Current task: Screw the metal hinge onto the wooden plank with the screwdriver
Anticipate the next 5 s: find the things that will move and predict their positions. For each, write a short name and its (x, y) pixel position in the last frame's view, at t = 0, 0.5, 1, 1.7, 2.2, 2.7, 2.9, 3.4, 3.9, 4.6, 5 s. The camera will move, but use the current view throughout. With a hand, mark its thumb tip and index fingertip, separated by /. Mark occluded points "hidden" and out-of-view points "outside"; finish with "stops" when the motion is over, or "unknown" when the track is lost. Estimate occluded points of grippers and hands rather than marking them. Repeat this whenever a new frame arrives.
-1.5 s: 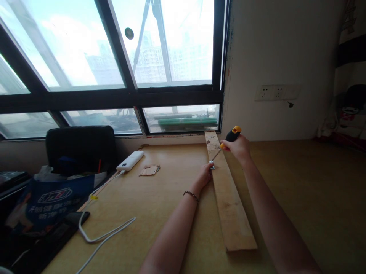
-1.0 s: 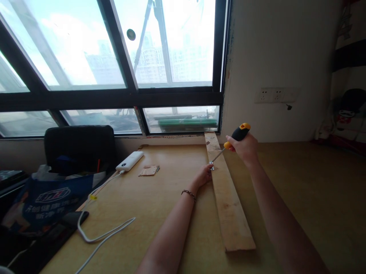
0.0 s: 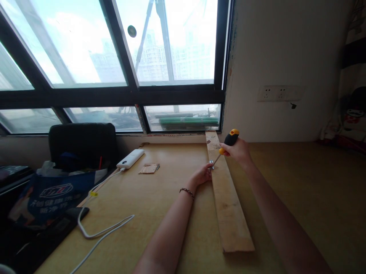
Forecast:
black and yellow screwdriver: (225, 146) (227, 145) (225, 146) (224, 144) (226, 145) (225, 144) (226, 145) (226, 145) (225, 146) (226, 144) (241, 138)
right hand: (220, 144)/(226, 142) (222, 142)/(228, 142) (221, 145)/(226, 145) (221, 145)/(225, 140) (220, 143)/(228, 142) (222, 146)/(227, 139) (221, 144)/(229, 141) (221, 145)/(227, 145) (221, 149)/(225, 143) (220, 144)/(228, 142) (240, 131)/(246, 132)

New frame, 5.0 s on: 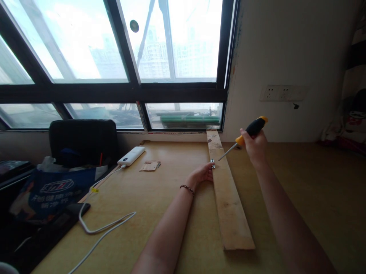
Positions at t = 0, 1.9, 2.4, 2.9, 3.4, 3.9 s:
black and yellow screwdriver: (245, 137) (249, 171) stops
left hand: (214, 164)/(216, 171) (214, 163)/(217, 172) (215, 163)/(216, 173) (215, 162)/(213, 159) stops
right hand: (243, 130)/(249, 132) (220, 166)/(214, 168) unknown

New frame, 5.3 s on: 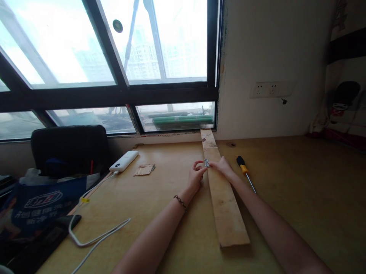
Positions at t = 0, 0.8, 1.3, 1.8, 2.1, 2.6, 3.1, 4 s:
left hand: (209, 168)/(205, 163) (210, 166)/(209, 164) (210, 166)/(209, 165) (208, 165)/(209, 163) (201, 162)/(201, 165) (206, 162)/(205, 167) (207, 163)/(206, 168) (208, 166)/(208, 165)

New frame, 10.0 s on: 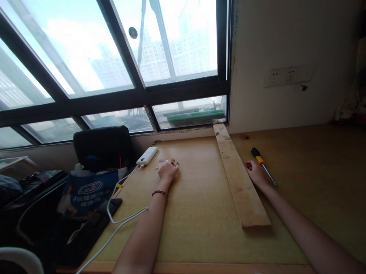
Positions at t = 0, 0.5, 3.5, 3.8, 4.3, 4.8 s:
long wooden plank: (235, 170) (235, 170) (180, 171) stops
left hand: (177, 165)/(174, 166) (174, 163)/(173, 165) (173, 169)/(173, 171) (197, 171)/(193, 165) (236, 184)/(239, 177) (232, 181)/(238, 173)
right hand: (245, 166)/(245, 165) (245, 166)/(245, 165) (237, 166)/(237, 165) (258, 164)/(262, 161) (264, 166)/(263, 167) (265, 164)/(262, 160)

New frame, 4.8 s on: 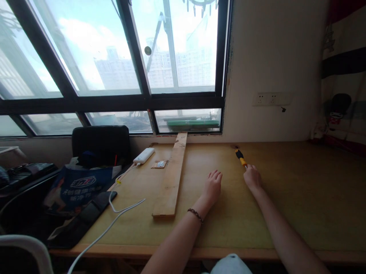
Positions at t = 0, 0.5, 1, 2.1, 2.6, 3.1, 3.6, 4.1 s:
black and yellow screwdriver: (242, 161) (220, 169) (207, 167) (189, 168) (185, 168) stops
left hand: (218, 182)/(224, 175) (208, 173)/(210, 165) (209, 174)/(204, 175) (200, 175)/(201, 174) (195, 175)/(194, 174) (196, 174)/(197, 172) (213, 169)/(215, 173) (222, 171)/(228, 174)
right hand: (248, 170)/(246, 167) (230, 169)/(228, 169) (229, 170)/(230, 163) (223, 174)/(224, 166) (222, 175)/(223, 167) (222, 175)/(223, 168) (216, 175)/(216, 182) (220, 172)/(218, 181)

